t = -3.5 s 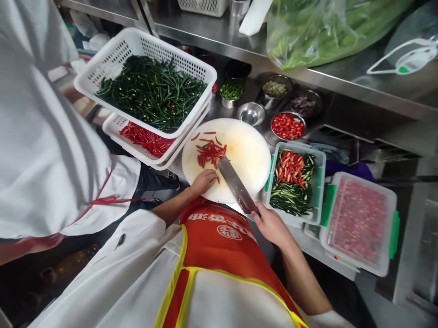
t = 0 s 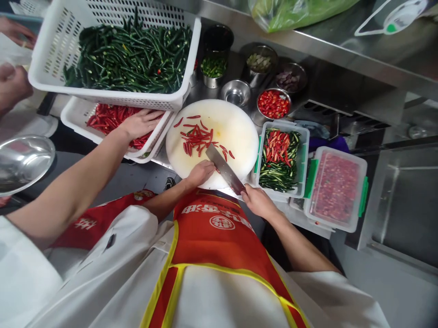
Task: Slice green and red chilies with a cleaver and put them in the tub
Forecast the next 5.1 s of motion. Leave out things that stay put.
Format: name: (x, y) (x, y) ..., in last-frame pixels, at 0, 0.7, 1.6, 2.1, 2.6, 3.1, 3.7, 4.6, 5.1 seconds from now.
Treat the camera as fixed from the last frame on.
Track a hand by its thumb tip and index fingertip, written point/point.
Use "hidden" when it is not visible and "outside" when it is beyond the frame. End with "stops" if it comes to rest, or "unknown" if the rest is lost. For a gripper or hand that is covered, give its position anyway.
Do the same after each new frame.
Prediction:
steel cleaver with black handle: (225, 170) (239, 172) (241, 170) (232, 179) (232, 171) (234, 172) (220, 169) (238, 172) (234, 180)
right hand: (243, 191)/(243, 192) (253, 199)/(252, 201) (250, 197)/(251, 194) (253, 204)/(253, 203) (246, 196)/(246, 195) (250, 196)/(249, 195) (237, 190)/(236, 189) (253, 196)/(252, 198) (252, 200)/(252, 201)

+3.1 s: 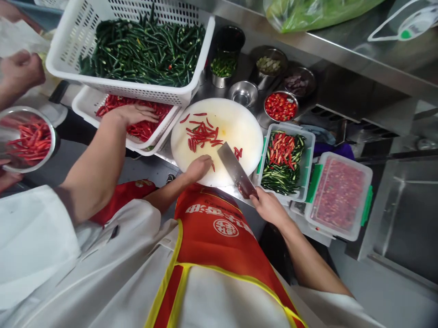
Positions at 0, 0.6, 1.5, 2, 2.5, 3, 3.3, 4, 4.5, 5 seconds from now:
steel cleaver with black handle: (236, 170) (223, 166) (241, 171) (236, 178) (241, 167) (239, 172) (228, 169) (221, 163) (228, 177) (229, 170)
left hand: (211, 164)/(212, 166) (213, 167)/(215, 168) (211, 162)/(212, 164) (217, 170)/(218, 170) (216, 153)/(218, 154) (207, 157)/(209, 159) (212, 166)/(214, 168) (213, 169)/(215, 169) (199, 151)/(203, 151) (212, 167)/(214, 167)
right hand: (252, 195)/(250, 194) (238, 189)/(238, 188) (254, 195)/(253, 197) (253, 199)/(253, 200) (253, 193)/(251, 193) (252, 196)/(251, 198) (246, 191)/(244, 193) (237, 185)/(237, 185) (244, 200)/(244, 202) (245, 192)/(244, 193)

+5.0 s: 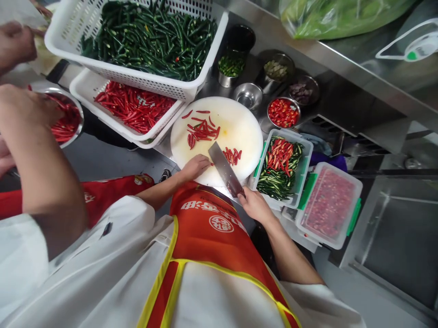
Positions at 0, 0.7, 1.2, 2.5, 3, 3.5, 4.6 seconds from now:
left hand: (210, 166)/(212, 166) (212, 167)/(213, 168) (212, 166)/(212, 167) (195, 145)/(196, 148) (206, 165)/(209, 166) (212, 167)/(213, 168) (202, 162)/(204, 165)

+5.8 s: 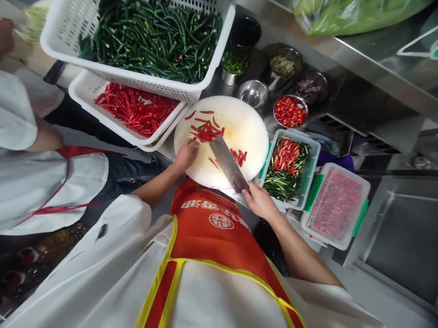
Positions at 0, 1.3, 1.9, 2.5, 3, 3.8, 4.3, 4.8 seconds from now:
steel cleaver with black handle: (229, 165) (229, 170) (233, 176) (231, 172) (223, 165) (235, 174) (229, 174) (223, 167)
left hand: (198, 149)/(201, 148) (212, 165)/(213, 167) unknown
right hand: (244, 191)/(244, 189) (243, 191)/(241, 190) (247, 200)/(245, 201) (247, 197)/(246, 199) (238, 188)/(237, 186) (245, 198)/(243, 198) (242, 198)/(241, 198) (235, 189)/(234, 190)

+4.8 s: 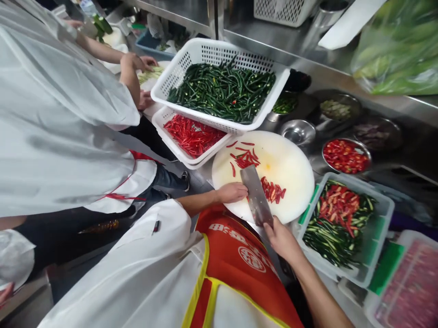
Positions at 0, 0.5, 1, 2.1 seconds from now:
steel cleaver with black handle: (257, 196) (258, 209) (261, 203) hidden
left hand: (247, 197)/(247, 197) (232, 170)/(236, 172) (246, 194)/(246, 195) (246, 194)/(245, 195)
right hand: (268, 224)/(267, 225) (273, 239)/(271, 239) (278, 234)/(276, 232) unknown

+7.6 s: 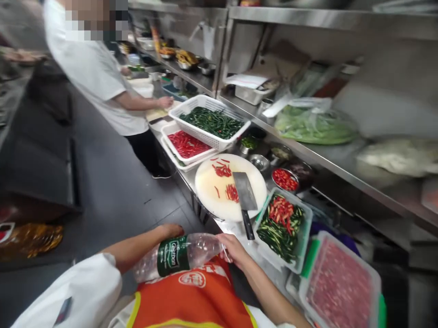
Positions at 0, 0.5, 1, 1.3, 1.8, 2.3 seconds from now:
steel cleaver with black handle: (245, 198) (245, 198) (245, 198) (245, 198) (250, 194) (254, 196)
large clear water bottle with green label: (177, 257) (246, 213) (319, 167) (366, 138) (359, 144) (353, 150)
left hand: (181, 239)/(180, 241) (256, 192)/(260, 185) (228, 168)/(225, 169) (220, 170)/(219, 171) (232, 175)/(232, 175) (235, 170)/(235, 170)

